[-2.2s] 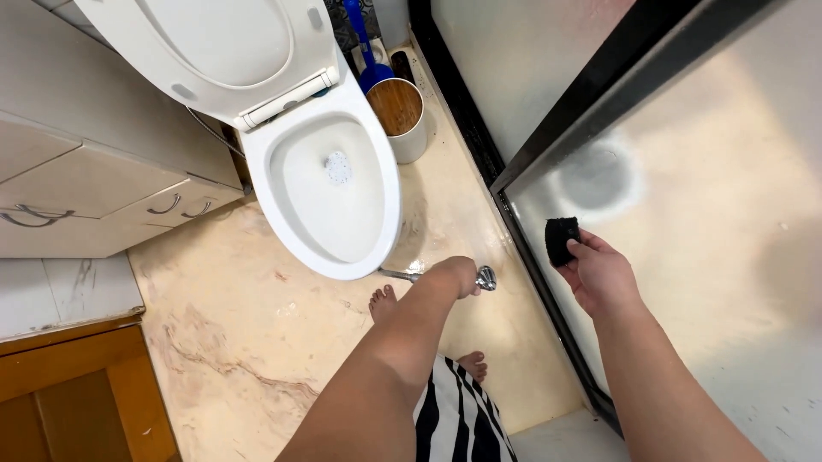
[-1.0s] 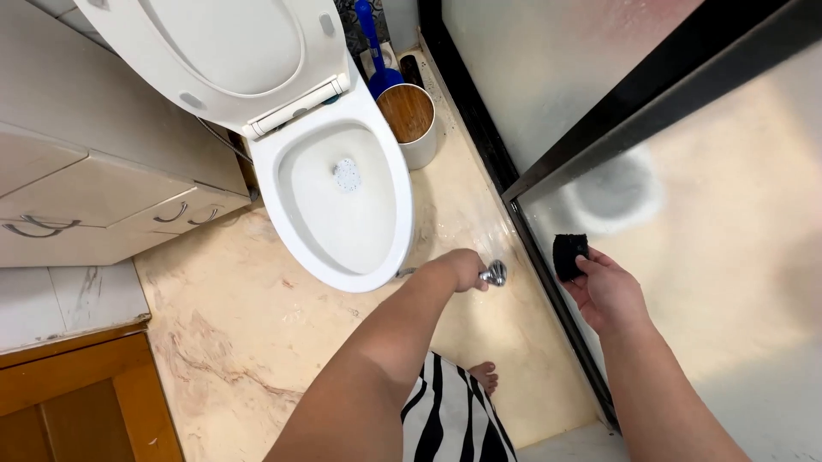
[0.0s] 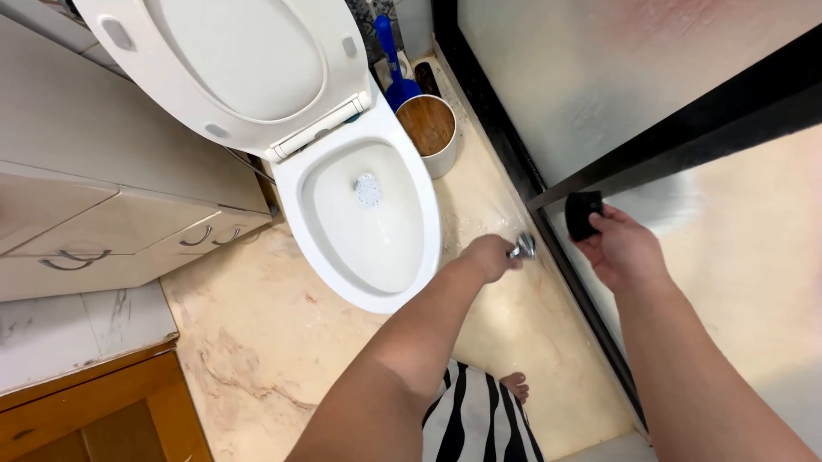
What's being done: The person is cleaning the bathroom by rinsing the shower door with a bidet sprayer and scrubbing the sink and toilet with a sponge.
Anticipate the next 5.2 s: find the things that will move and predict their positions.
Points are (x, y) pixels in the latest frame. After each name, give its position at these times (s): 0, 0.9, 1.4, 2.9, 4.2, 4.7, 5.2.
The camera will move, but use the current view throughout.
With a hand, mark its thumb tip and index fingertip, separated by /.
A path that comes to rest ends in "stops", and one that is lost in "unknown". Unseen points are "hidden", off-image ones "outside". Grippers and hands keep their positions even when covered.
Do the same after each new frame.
chrome bidet sprayer: (521, 248) (494, 220) (378, 96) (481, 136) (471, 122) (476, 112) (473, 115)
black scouring sponge: (583, 214) (548, 232) (512, 202) (519, 116) (503, 100) (500, 120) (497, 106)
left hand: (520, 269)/(512, 257) (498, 229)/(491, 236) (381, 112)/(379, 155) (477, 134)/(474, 139) (467, 120)/(462, 128) (471, 111)/(467, 117) (469, 113)/(464, 117)
right hand: (597, 217)/(597, 205) (558, 235)/(575, 222) (527, 202)/(527, 186) (523, 114)/(520, 111) (504, 102)/(500, 94) (505, 119)/(502, 111) (501, 110)/(500, 99)

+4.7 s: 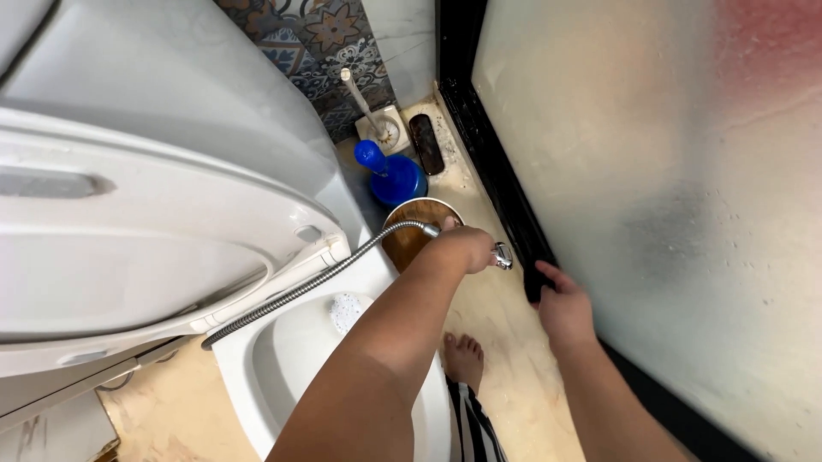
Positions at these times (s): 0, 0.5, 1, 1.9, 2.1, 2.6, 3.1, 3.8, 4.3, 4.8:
chrome bidet sprayer: (500, 255) (490, 235) (482, 212) (473, 208) (473, 204) (471, 198) (469, 187) (468, 179) (468, 179) (480, 192)
black scouring sponge: (537, 282) (531, 255) (519, 249) (521, 247) (508, 251) (501, 254) (501, 239) (507, 139) (517, 168) (520, 183)
left hand: (493, 260)/(485, 254) (486, 236)/(476, 233) (476, 211)/(468, 209) (469, 209)/(459, 206) (469, 206)/(462, 202) (462, 199)/(459, 200) (464, 184)/(455, 186) (463, 181)/(458, 180) (461, 181)/(458, 181) (473, 190)/(472, 191)
right hand: (546, 288)/(538, 264) (539, 267)/(534, 240) (528, 257)/(523, 233) (530, 259)/(525, 235) (515, 259)/(512, 239) (505, 262)/(502, 244) (505, 248)/(507, 229) (502, 160)/(506, 132) (511, 184)/(517, 157) (515, 201)/(521, 175)

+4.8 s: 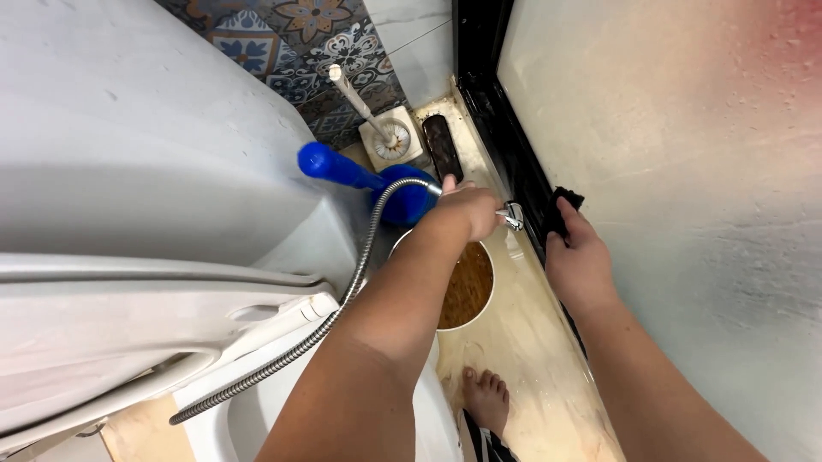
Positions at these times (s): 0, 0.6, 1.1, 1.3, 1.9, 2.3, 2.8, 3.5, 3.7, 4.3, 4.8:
chrome bidet sprayer: (509, 216) (539, 276) outside hidden hidden hidden hidden hidden hidden hidden hidden
black scouring sponge: (563, 210) (581, 274) (575, 450) outside outside hidden outside outside outside hidden hidden
left hand: (500, 214)/(498, 214) (544, 296)/(522, 300) unknown
right hand: (557, 234)/(564, 198) (572, 272)/(599, 245) (596, 374)/(573, 362) (604, 419)/(565, 427) outside unknown

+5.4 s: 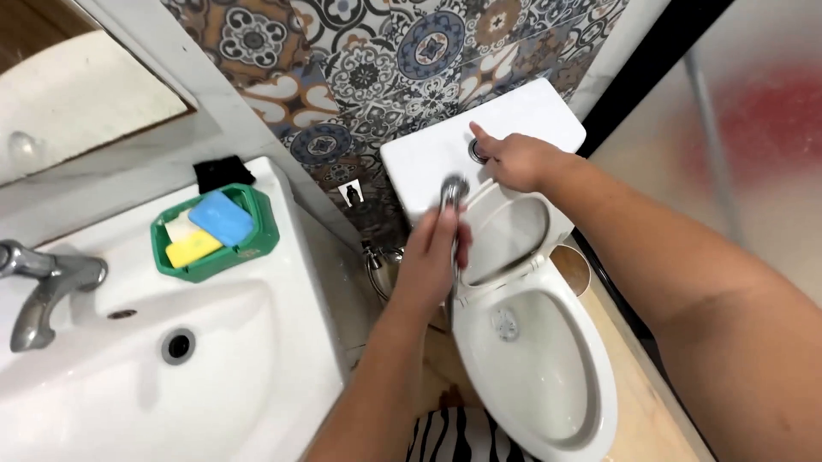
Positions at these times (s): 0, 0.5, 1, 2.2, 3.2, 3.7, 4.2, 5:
chrome bidet sprayer: (452, 200) (454, 229) (546, 364) outside outside outside outside outside
left hand: (447, 216)/(469, 222) (452, 244)/(472, 243) (545, 383)/(556, 405) outside (578, 440)/(581, 429) (596, 406)/(596, 396) outside outside
right hand: (488, 166)/(475, 141) (478, 159)/(470, 139) (601, 268)/(592, 260) outside/(629, 428) outside outside outside outside

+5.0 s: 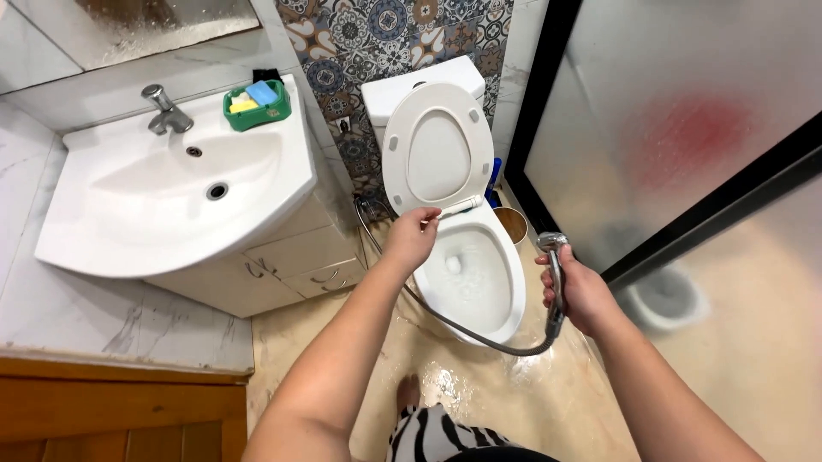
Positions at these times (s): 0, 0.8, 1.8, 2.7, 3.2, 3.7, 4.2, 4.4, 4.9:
chrome bidet sprayer: (554, 254) (528, 217) (552, 318) (553, 288) (505, 245) (452, 184) (414, 182) (460, 194) (582, 194)
white toilet seat and lid: (438, 151) (446, 146) (469, 249) stops
left hand: (433, 220)/(437, 212) (424, 106)/(414, 94) (487, 331)/(511, 309) (480, 328)/(482, 321) (497, 218)/(502, 223) (446, 196)/(458, 203) (413, 192)/(416, 201) (445, 205)/(456, 210) (552, 203)/(580, 200)
right hand: (563, 244)/(537, 263) (541, 208)/(513, 224) (569, 319)/(537, 323) (563, 289)/(539, 297) (510, 250)/(490, 257) (452, 192)/(441, 204) (483, 202)/(481, 207) (525, 199)/(519, 197) (661, 202)/(664, 192)

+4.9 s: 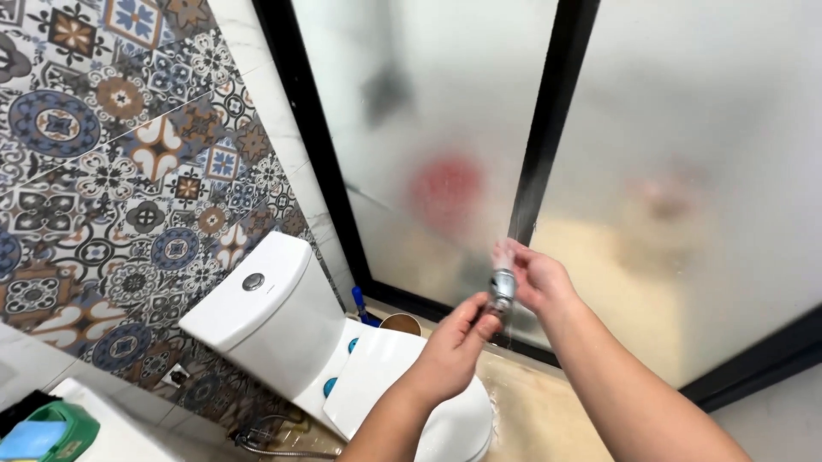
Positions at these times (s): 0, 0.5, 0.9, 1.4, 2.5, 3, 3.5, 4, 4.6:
chrome bidet sprayer: (500, 294) (385, 234) (387, 132) (417, 93) (406, 194) (438, 265) (581, 161) (635, 213) (503, 258)
left hand: (491, 317)/(498, 297) (376, 256)/(387, 240) (377, 160)/(384, 139) (407, 120)/(417, 106) (404, 207)/(418, 206) (437, 275)/(446, 280) (574, 198)/(591, 185) (618, 234)/(647, 236) (495, 275)/(507, 269)
right hand: (514, 252)/(508, 244) (508, 252)/(499, 249) (475, 168)/(467, 165) (469, 186)/(462, 187) (503, 214)/(496, 217) (521, 226)/(511, 227) (648, 264)/(642, 264) (678, 294)/(668, 291) (639, 266)/(628, 261)

